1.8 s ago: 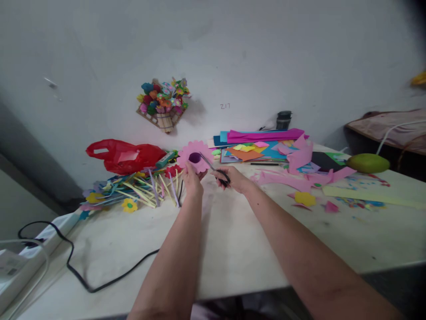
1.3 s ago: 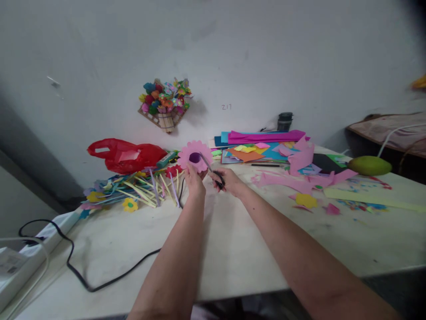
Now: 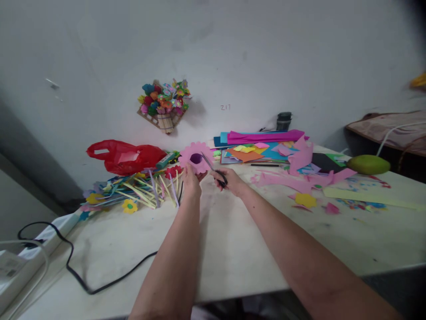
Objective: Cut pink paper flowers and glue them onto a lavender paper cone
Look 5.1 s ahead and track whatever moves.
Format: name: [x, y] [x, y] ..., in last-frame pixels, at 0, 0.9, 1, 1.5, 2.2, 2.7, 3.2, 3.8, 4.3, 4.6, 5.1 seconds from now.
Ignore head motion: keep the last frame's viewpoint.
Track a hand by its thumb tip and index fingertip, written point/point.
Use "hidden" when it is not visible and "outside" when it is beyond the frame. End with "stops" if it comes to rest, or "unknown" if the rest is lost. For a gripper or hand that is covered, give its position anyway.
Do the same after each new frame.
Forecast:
black-handled scissors: [214, 172] [222, 170] [222, 169] [222, 167] [221, 168] [222, 167] [220, 167] [220, 167] [220, 168] [219, 168] [217, 172]
left hand: [187, 162]/[192, 160] [187, 159]/[193, 162] [187, 159]/[193, 162] [185, 160]/[193, 163] [185, 161]/[191, 165] [185, 160]/[192, 165] [185, 160]/[192, 165] [185, 159]/[190, 166] [186, 160]/[192, 166] [183, 160]/[189, 165] [180, 157]/[171, 156]
right hand: [210, 172]/[214, 178] [218, 172]/[220, 177] [218, 171]/[220, 176] [223, 169]/[220, 174] [220, 172]/[221, 176] [222, 168]/[220, 174] [220, 170]/[220, 174] [220, 170]/[219, 174] [221, 168]/[219, 173] [218, 172]/[219, 175] [210, 176]/[214, 174]

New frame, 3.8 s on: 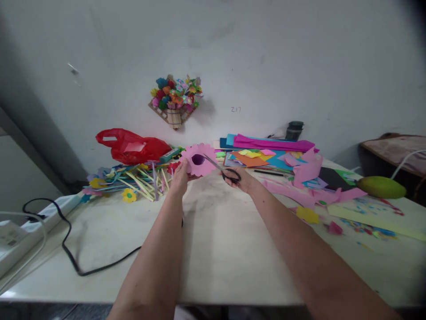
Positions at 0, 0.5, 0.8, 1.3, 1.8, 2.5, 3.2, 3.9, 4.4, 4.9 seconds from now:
black-handled scissors: [222, 169] [222, 170] [220, 170] [217, 173] [214, 175] [214, 178] [214, 178] [216, 177] stops
lavender paper cone with pink flower: [198, 159] [199, 159] [197, 159] [199, 157] [197, 161] [197, 165] [197, 166] [199, 167] stops
left hand: [188, 157]/[192, 164] [188, 157]/[193, 164] [186, 157]/[191, 162] [183, 154]/[174, 151] [199, 161]/[199, 166] [198, 162]/[198, 167] [198, 163]/[197, 165] [198, 166]/[198, 166] stops
right hand: [221, 172]/[220, 176] [222, 170]/[220, 175] [219, 173]/[220, 177] [210, 176]/[214, 175] [208, 183]/[212, 180] [211, 187]/[212, 182] [208, 180]/[216, 185] [210, 180]/[218, 186] [213, 182]/[221, 186] [215, 182]/[221, 185]

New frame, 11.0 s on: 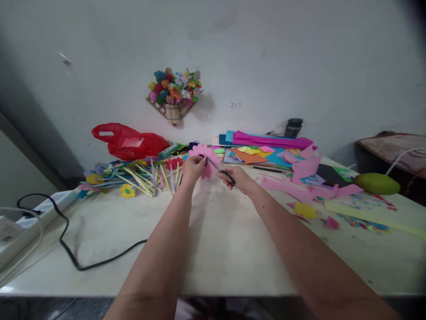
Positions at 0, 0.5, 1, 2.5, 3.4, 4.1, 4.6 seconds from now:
lavender paper cone with pink flower: [202, 160] [203, 159] [203, 161] [206, 164] [207, 163] [210, 164] [209, 167]
right hand: [216, 175]/[218, 177] [216, 174]/[218, 177] [215, 177]/[220, 179] [217, 175]/[223, 178] [219, 173]/[224, 179] [220, 171]/[224, 177] [226, 172]/[224, 178]

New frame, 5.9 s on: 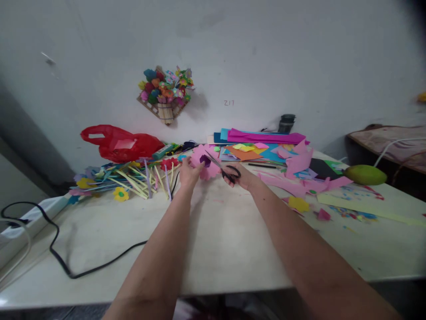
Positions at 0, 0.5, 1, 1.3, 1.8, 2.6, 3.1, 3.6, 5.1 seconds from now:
black-handled scissors: [222, 167] [229, 171] [232, 168] [235, 155] [230, 158] [226, 161] [225, 162] [227, 169] [221, 178]
lavender paper cone with pink flower: [206, 161] [201, 163] [200, 163] [208, 167] [212, 169] [209, 168] [202, 165] [200, 167] [203, 169]
left hand: [202, 162]/[191, 157] [195, 164]/[190, 163] [194, 163]/[186, 155] [201, 165]/[191, 154] [201, 165]/[194, 155] [214, 164]/[214, 168] [206, 163]/[207, 165] [204, 164]/[204, 167] [196, 167]/[188, 161]
right hand: [220, 168]/[220, 174] [230, 173]/[227, 178] [233, 167]/[227, 171] [223, 161]/[231, 157] [219, 166]/[227, 161] [216, 164]/[223, 162] [216, 167]/[224, 163] [227, 171]/[224, 175] [219, 181]/[223, 185]

